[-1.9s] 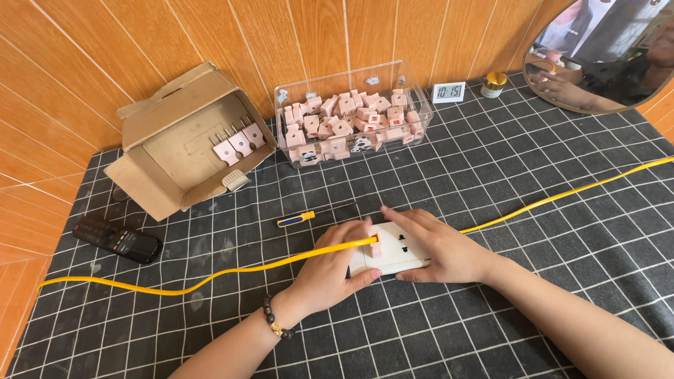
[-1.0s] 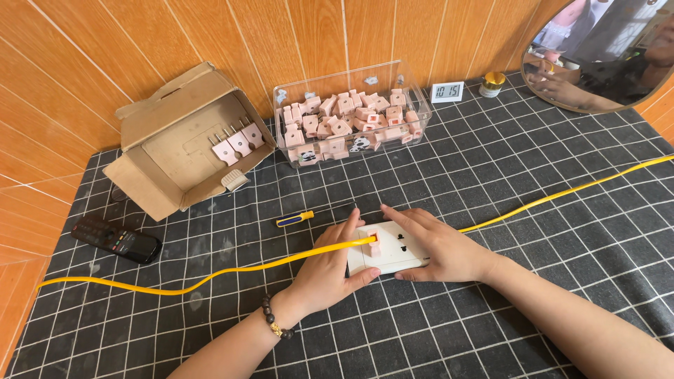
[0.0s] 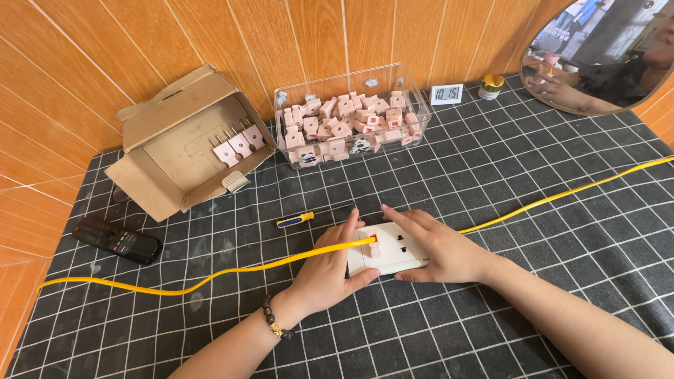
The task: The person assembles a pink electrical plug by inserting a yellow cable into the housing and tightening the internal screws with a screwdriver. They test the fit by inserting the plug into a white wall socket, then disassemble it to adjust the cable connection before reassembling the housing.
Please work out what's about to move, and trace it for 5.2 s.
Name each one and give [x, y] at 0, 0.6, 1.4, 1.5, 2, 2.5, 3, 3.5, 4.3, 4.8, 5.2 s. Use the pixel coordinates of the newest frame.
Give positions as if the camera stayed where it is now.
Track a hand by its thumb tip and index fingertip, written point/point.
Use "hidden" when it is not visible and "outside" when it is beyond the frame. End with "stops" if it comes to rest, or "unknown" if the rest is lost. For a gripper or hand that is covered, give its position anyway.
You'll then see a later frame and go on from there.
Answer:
left hand: [375, 269]/[361, 214] [376, 270]/[366, 215] [375, 271]/[364, 214] [376, 270]/[363, 215] [378, 273]/[373, 223] [378, 272]/[372, 223] [378, 272]/[372, 222] [378, 274]/[370, 218] [377, 272]/[372, 222] stops
right hand: [398, 280]/[383, 210] [398, 279]/[383, 217] [398, 279]/[383, 212] [398, 279]/[383, 211] [397, 279]/[381, 219] [396, 279]/[380, 224] [396, 280]/[380, 224] [398, 279]/[382, 219] [397, 279]/[380, 226] stops

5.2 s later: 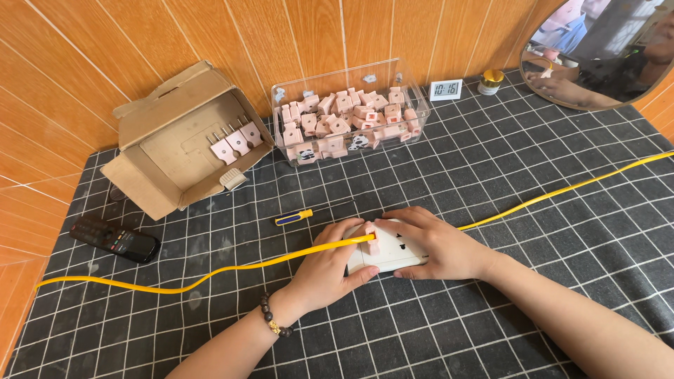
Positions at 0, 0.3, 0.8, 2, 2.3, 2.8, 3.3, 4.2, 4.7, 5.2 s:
right hand: [397, 276]/[378, 222] [398, 277]/[381, 212] [398, 277]/[382, 207] [396, 276]/[378, 222] [397, 277]/[380, 213] [397, 276]/[381, 209] [397, 277]/[380, 213] [397, 276]/[379, 217] [396, 277]/[379, 226] [357, 251]/[359, 229]

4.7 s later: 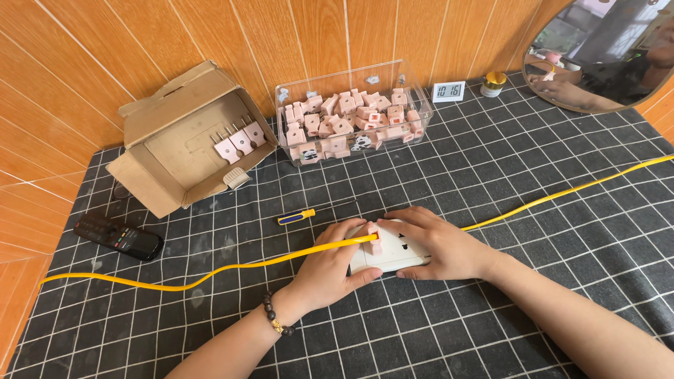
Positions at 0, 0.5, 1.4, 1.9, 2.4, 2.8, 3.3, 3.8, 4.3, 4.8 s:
pink plug with yellow cable: [375, 241] [373, 235] [404, 235] stops
left hand: [379, 270]/[374, 223] [382, 271]/[374, 232] [379, 271]/[372, 225] [380, 272]/[372, 219] [380, 269]/[371, 224] [379, 270]/[373, 225] [379, 270]/[372, 224] [379, 269]/[368, 211] stops
right hand: [398, 277]/[382, 226] [359, 250]/[361, 229] [405, 263]/[391, 220] [407, 269]/[399, 199] [409, 267]/[397, 203] [407, 267]/[389, 220] [407, 267]/[389, 221] [401, 267]/[390, 210] [403, 268]/[391, 208] [405, 268]/[395, 206]

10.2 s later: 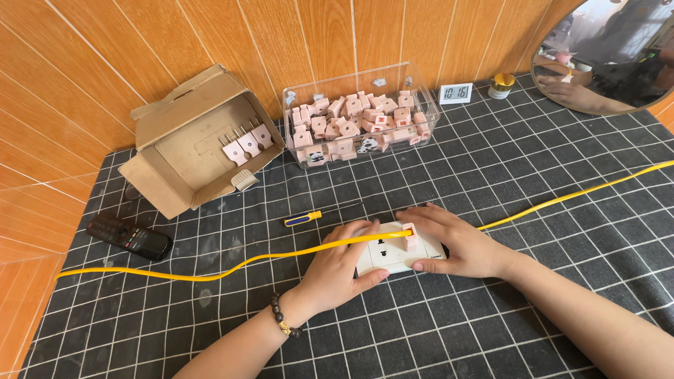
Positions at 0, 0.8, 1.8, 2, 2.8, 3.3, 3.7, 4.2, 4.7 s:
pink plug with yellow cable: [409, 236] [409, 236] [409, 236] [409, 236] [386, 251] [377, 248] [375, 220] [406, 205] [404, 213]
white socket box: [398, 247] [398, 247] [398, 247] [398, 248] [475, 160] [495, 167] stops
left hand: [385, 272]/[379, 221] [386, 272]/[376, 214] [384, 272]/[378, 221] [384, 274]/[379, 225] [397, 287]/[400, 259] [372, 262]/[374, 234] [382, 273]/[381, 224] [342, 243]/[352, 229] [299, 214]/[311, 198]
right hand: [409, 269]/[396, 217] [408, 269]/[399, 213] [409, 268]/[398, 216] [409, 269]/[398, 215] [469, 190]/[530, 122] [479, 188]/[526, 152] [412, 217]/[397, 230] [419, 199]/[394, 198] [416, 203]/[384, 197]

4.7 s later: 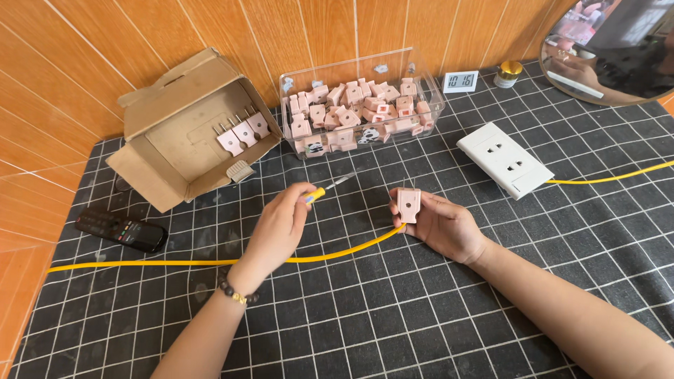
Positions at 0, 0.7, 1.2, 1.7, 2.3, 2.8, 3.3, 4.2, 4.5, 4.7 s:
yellow and blue screwdriver: [316, 194] [350, 226] [349, 220] [347, 218] [344, 221] [344, 215] [339, 216] [347, 224] stops
left hand: [303, 205]/[314, 189] [343, 229]/[364, 220] [344, 227]/[360, 220] [343, 221]/[354, 205] [337, 209]/[345, 216] [348, 221]/[349, 194] [343, 224]/[345, 203] [340, 215]/[349, 220] [344, 218]/[349, 211] [352, 225]/[353, 208]
right hand: [421, 194]/[389, 188] [421, 195]/[390, 187] [413, 199]/[395, 190] [411, 199]/[402, 188] [406, 201]/[399, 193] [408, 200]/[399, 193] [404, 205]/[398, 197] [406, 207]/[401, 197] [406, 209]/[402, 199] [403, 213]/[400, 203]

